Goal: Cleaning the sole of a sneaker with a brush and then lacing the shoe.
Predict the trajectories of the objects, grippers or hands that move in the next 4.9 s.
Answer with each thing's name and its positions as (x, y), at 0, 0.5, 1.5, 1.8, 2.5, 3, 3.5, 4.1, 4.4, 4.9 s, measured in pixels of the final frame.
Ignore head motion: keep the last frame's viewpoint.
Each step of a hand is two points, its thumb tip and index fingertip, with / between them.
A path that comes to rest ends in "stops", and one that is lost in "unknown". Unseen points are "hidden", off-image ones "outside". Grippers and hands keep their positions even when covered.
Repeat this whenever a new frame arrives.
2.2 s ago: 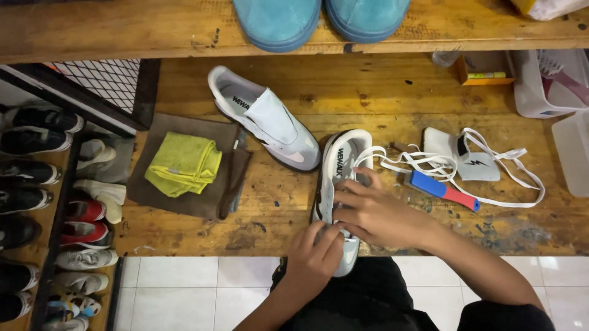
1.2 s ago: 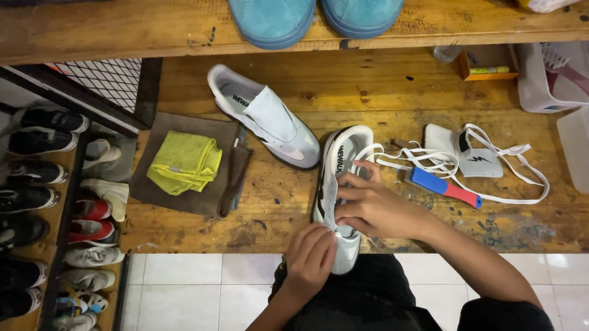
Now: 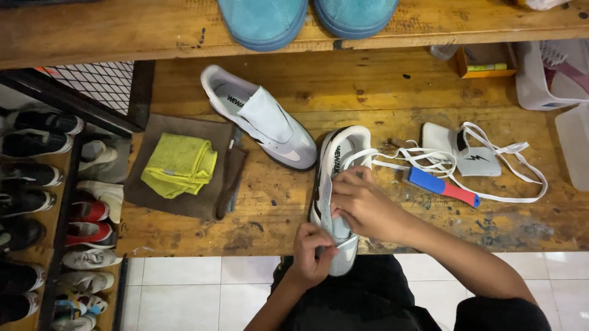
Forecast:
white shoelace: (368, 154) (365, 151) (366, 149) (362, 150) (363, 151) (357, 162) (348, 176) (351, 186) (345, 192) (354, 189)
left hand: (338, 245)/(328, 240) (344, 244)/(324, 231) (353, 238)/(336, 231) (349, 238)/(333, 228) (322, 208)/(328, 205) (323, 227)/(316, 221) (328, 230)/(321, 230) (340, 228)/(339, 227) (343, 229)/(341, 220) (343, 224)/(338, 226)
right hand: (345, 213)/(340, 217) (335, 200)/(330, 202) (347, 208)/(351, 205) (336, 197)/(339, 191) (341, 205)/(348, 197) (343, 221)/(352, 220) (344, 231)/(349, 229) (339, 227)/(346, 223) (331, 228)/(336, 225) (350, 235)/(353, 221)

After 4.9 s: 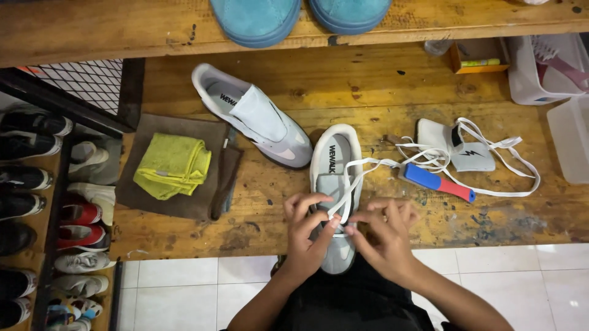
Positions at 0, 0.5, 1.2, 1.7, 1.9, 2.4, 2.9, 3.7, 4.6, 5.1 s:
white shoelace: (350, 187) (350, 190) (340, 236) (338, 232) (338, 230) (336, 228) (337, 230) (335, 232) (326, 237) (326, 237)
left hand: (339, 222)/(334, 225) (335, 219)/(331, 212) (226, 243)/(230, 228) unknown
right hand: (346, 233)/(349, 219) (339, 231)/(336, 218) (491, 246)/(477, 260) unknown

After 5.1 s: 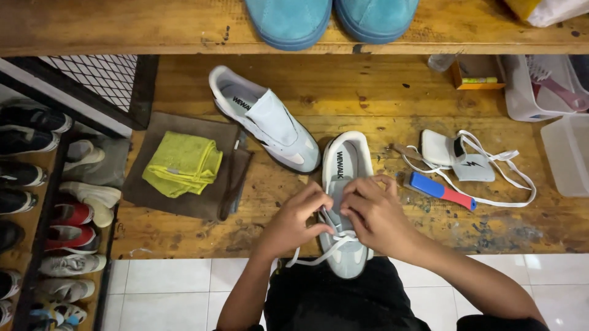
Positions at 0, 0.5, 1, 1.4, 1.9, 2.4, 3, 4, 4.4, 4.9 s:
grey and white sneaker: (345, 204) (348, 206) (350, 199) (350, 196) stops
white shoelace: (341, 239) (342, 244) (332, 232) (363, 213) (358, 219) (354, 223) (361, 193) (356, 214) (357, 212) (372, 185)
left hand: (334, 233)/(329, 212) (336, 233)/(332, 213) (374, 266)/(370, 266) (376, 264)/(379, 262) (377, 264)/(380, 259) (377, 265)/(380, 260) (378, 263)/(381, 258) (377, 259)/(382, 252) (376, 259)/(381, 253) (371, 233)/(362, 214)
right hand: (343, 213)/(348, 215) (349, 227)/(339, 225) (351, 213)/(347, 212) (415, 137)/(413, 135) (386, 185)/(373, 155) (362, 206)/(369, 206) (388, 115)/(388, 122) (368, 201)/(354, 190) (361, 196)/(361, 197) (364, 159)/(370, 151)

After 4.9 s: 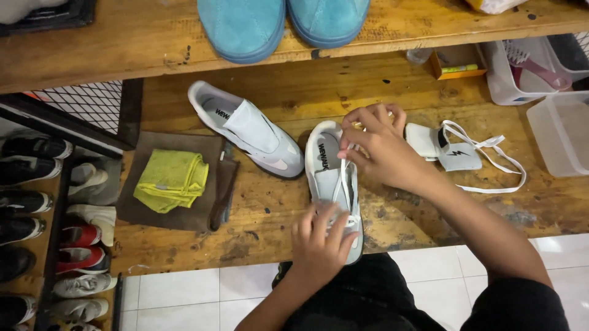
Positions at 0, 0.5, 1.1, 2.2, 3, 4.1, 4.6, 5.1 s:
white shoelace: (344, 184) (343, 180) (335, 176) (332, 170) (325, 171) (325, 159) (323, 164) (322, 165)
left hand: (357, 230)/(346, 212) (364, 231)/(350, 210) (358, 229)/(351, 213) (326, 227)/(324, 226) (315, 214)/(310, 228) (329, 226)/(331, 221) (342, 230)/(332, 227) (317, 216)/(327, 194)
right hand: (342, 158)/(347, 150) (346, 203)/(355, 186) (346, 181)/(345, 183) (341, 202)/(332, 200) (334, 215)/(338, 213) (327, 191)/(318, 179) (334, 200)/(330, 192) (324, 202)/(333, 196)

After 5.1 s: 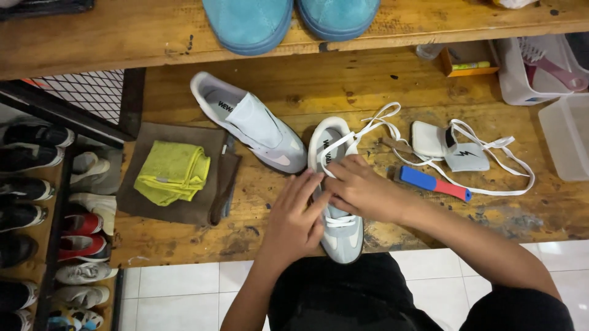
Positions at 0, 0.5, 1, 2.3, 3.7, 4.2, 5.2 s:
white shoelace: (327, 161) (333, 190) (337, 179) (350, 179) (336, 219) stops
left hand: (320, 213)/(331, 191) (323, 198)/(323, 197) (331, 212)/(326, 209) (336, 226)/(340, 226) (146, 279)/(160, 290) (304, 221)/(302, 210) (316, 218)/(312, 218)
right hand: (327, 199)/(336, 193) (334, 189)/(325, 170) (344, 212)/(357, 210) (350, 223)/(338, 222) (566, 227)/(561, 242) (373, 219)/(371, 219) (366, 213)/(364, 213)

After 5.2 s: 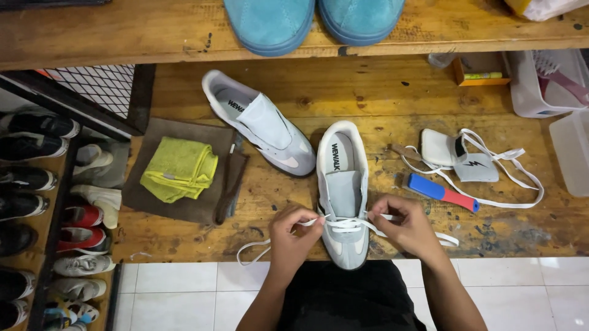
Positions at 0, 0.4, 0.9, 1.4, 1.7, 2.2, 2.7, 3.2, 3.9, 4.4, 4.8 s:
white shoelace: (345, 223) (346, 223) (344, 223) (344, 224) (344, 222) (344, 222) (322, 212) (346, 221) (349, 220) (357, 216) (348, 220)
left hand: (323, 222)/(319, 222) (324, 221)/(319, 222) (327, 219)/(324, 219) (327, 218)/(323, 213) (322, 212)/(331, 180) (331, 213)/(338, 185) (360, 267)/(359, 253) (365, 255)/(371, 250) stops
right hand: (373, 219)/(371, 219) (372, 219)/(370, 220) (371, 218)/(369, 219) (360, 219)/(366, 217) (366, 209)/(353, 188) (359, 223)/(356, 194) (357, 211)/(358, 204) (354, 175)/(352, 179) (361, 174)/(364, 180) (403, 125)/(411, 102) (348, 197)/(357, 172)

